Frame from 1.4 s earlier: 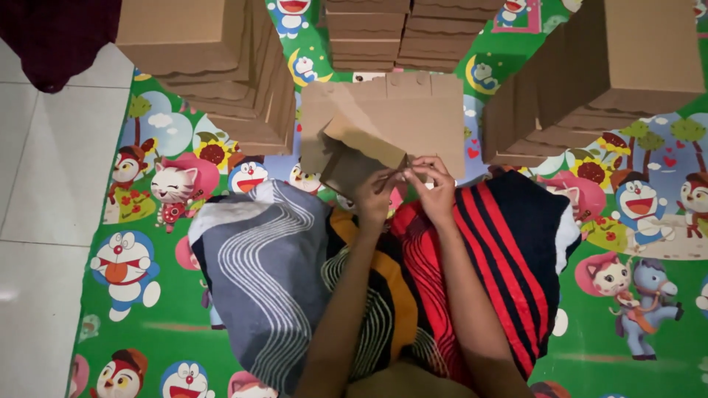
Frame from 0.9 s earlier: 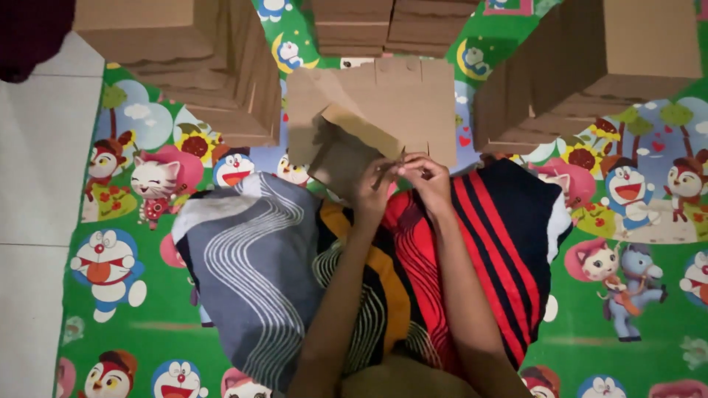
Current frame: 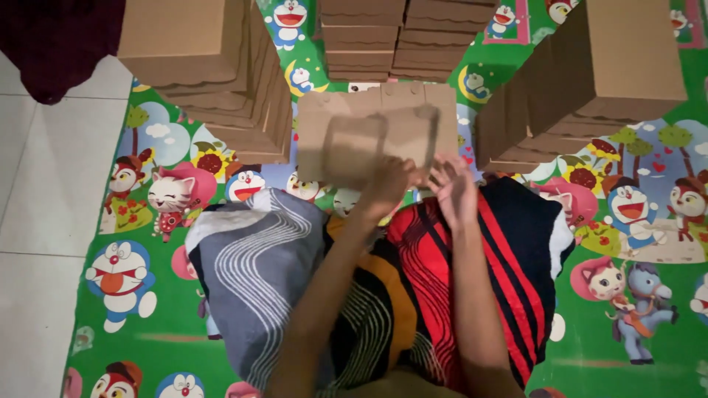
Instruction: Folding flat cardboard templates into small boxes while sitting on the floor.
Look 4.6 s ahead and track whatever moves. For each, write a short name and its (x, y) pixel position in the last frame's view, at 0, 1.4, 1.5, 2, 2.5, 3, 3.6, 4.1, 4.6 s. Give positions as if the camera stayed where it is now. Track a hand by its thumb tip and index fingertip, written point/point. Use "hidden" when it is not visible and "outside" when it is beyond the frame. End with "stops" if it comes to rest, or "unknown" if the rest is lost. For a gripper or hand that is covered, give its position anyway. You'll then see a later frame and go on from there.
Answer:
small brown cardboard box: (378, 147) (358, 178) (358, 176) (355, 171) (346, 165) (344, 160) (344, 163) (349, 168) (362, 167)
left hand: (417, 182)/(414, 183) (374, 231)/(370, 230) (376, 230)/(370, 231) (373, 225)/(370, 222) (372, 214)/(370, 210) (376, 215)/(370, 208) (380, 214)/(374, 205) (378, 215)/(369, 207) (375, 223)/(371, 214)
right hand: (451, 166)/(447, 158) (384, 221)/(385, 222) (384, 221)/(384, 219) (383, 226)/(388, 220) (382, 212)/(381, 208) (381, 213)/(381, 210) (379, 210)/(380, 209) (383, 201)/(384, 200) (399, 178)/(401, 176)

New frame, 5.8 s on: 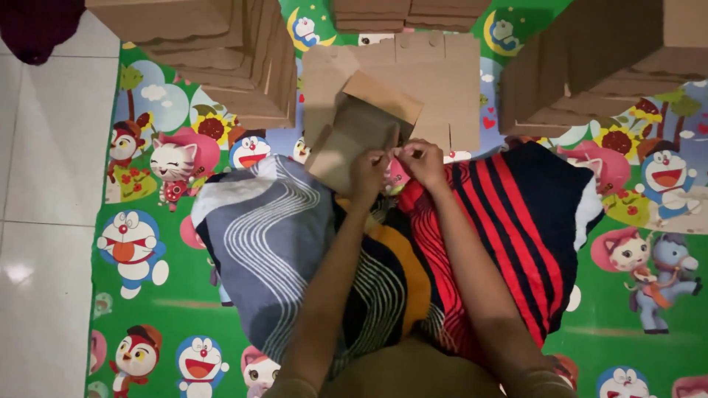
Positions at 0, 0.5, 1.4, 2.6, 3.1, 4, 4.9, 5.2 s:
small brown cardboard box: (362, 133) (357, 135) (364, 138) (397, 114) (403, 110) (415, 116) (405, 140) (404, 140)
left hand: (393, 160)/(389, 157) (389, 158)/(387, 155) (404, 159)/(397, 151) (353, 126)/(347, 133) (368, 130)/(368, 137) (374, 101)/(377, 80) (352, 141)/(350, 112) (373, 148)/(367, 139)
right hand: (397, 154)/(400, 152) (395, 162)/(395, 155) (399, 166)/(400, 156) (437, 127)/(443, 118) (428, 134)/(435, 130) (448, 106)/(454, 107) (444, 171)/(455, 123) (433, 157)/(443, 132)

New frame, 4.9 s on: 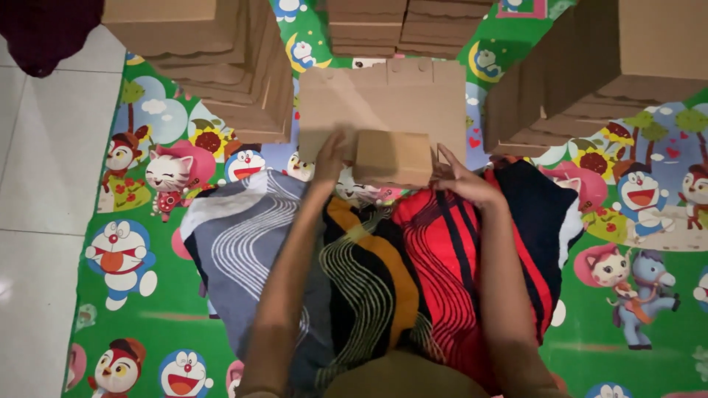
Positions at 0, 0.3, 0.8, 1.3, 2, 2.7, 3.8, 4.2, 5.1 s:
small brown cardboard box: (393, 158) (392, 158) (378, 172) (388, 186) outside (706, 17) stops
flat brown cardboard template: (382, 111) (382, 111) (382, 111) (382, 111) (382, 111) (382, 111) (391, 131) (377, 132) (376, 141)
left hand: (342, 158)/(341, 131) (363, 165)/(356, 156) (354, 169)/(344, 165) (350, 169)/(348, 168) (352, 176)/(358, 168) (351, 177)/(346, 167) (322, 170)/(313, 167) (321, 173)/(309, 163) (331, 177)/(319, 166)
right hand: (430, 188)/(439, 143) (420, 174)/(428, 152) (411, 186)/(413, 168) (422, 200)/(431, 175) outside (623, 127)/(673, 132) (476, 155)/(478, 155) (432, 168)/(428, 157) (408, 143)/(432, 107)

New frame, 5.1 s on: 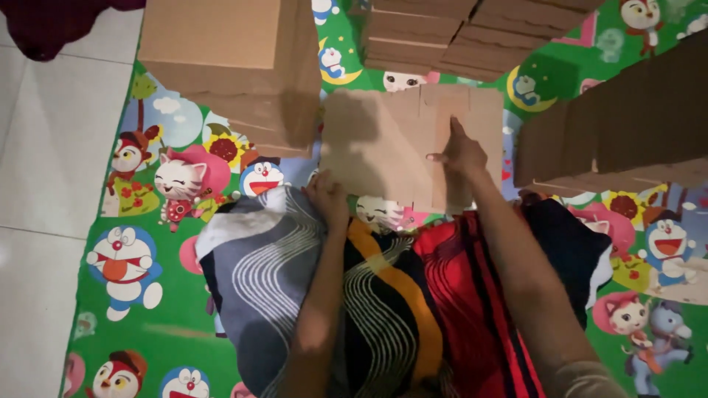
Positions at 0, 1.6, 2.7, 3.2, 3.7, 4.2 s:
flat brown cardboard template: (393, 151) (413, 150) (411, 147) (415, 151) (391, 155) (394, 159)
left hand: (340, 182)/(328, 170) (376, 187)/(371, 169) (389, 199)/(376, 168) (350, 186)/(316, 176) (333, 191)/(330, 185) (354, 196)/(350, 188)
right hand: (425, 157)/(453, 119) (384, 197)/(386, 178) (376, 136)/(374, 116) (366, 194)/(385, 164) (436, 188)/(444, 166) (444, 191)/(450, 181)

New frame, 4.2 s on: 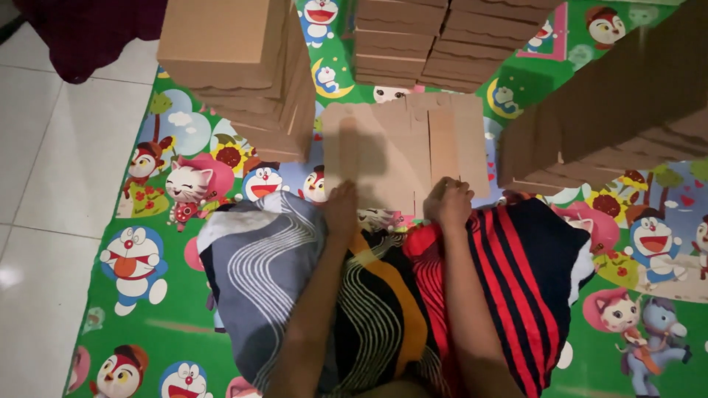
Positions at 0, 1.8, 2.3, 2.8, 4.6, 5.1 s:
flat brown cardboard template: (396, 161) (429, 157) (422, 153) (417, 156) (414, 151) (408, 153)
left hand: (360, 195)/(356, 188) (396, 173)/(388, 140) (431, 180)/(421, 153) (425, 184)/(422, 164) (380, 202)/(367, 179) (426, 215)/(430, 202)
right hand: (445, 192)/(450, 183) (421, 204)/(411, 186) (437, 191)/(439, 181) (422, 192)/(421, 173) (481, 200)/(479, 186) (473, 205)/(465, 197)

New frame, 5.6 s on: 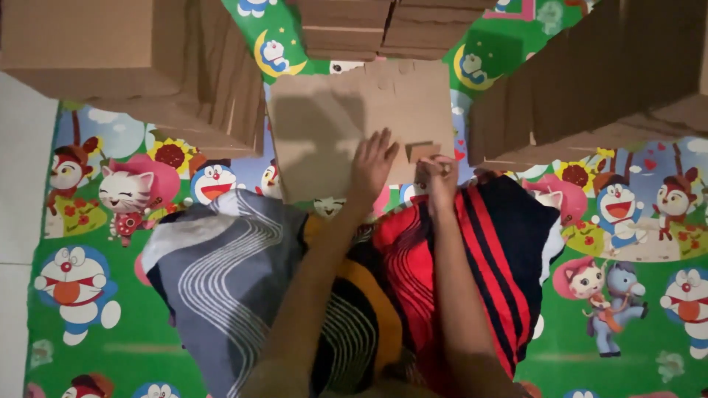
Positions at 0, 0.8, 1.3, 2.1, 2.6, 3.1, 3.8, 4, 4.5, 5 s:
flat brown cardboard template: (363, 130) (360, 135) (363, 124) (359, 141) (366, 144) (365, 143) (365, 142) (364, 152) stops
left hand: (389, 156)/(397, 143) (410, 191)/(403, 154) (342, 204)/(335, 159) (319, 178)/(314, 185) (352, 209)/(328, 183) (362, 217)/(330, 177) (355, 176)/(336, 149) (384, 152)/(375, 116) (401, 159)/(392, 116) (381, 131)/(387, 131)
right hand: (426, 161)/(438, 157) (409, 156)/(408, 149) (385, 179)/(377, 171) (366, 183)/(373, 181) (359, 190)/(374, 185) (344, 187)/(367, 184) (418, 149)/(416, 145) (424, 147)/(428, 119) (433, 154)/(435, 111) (424, 153)/(419, 130)

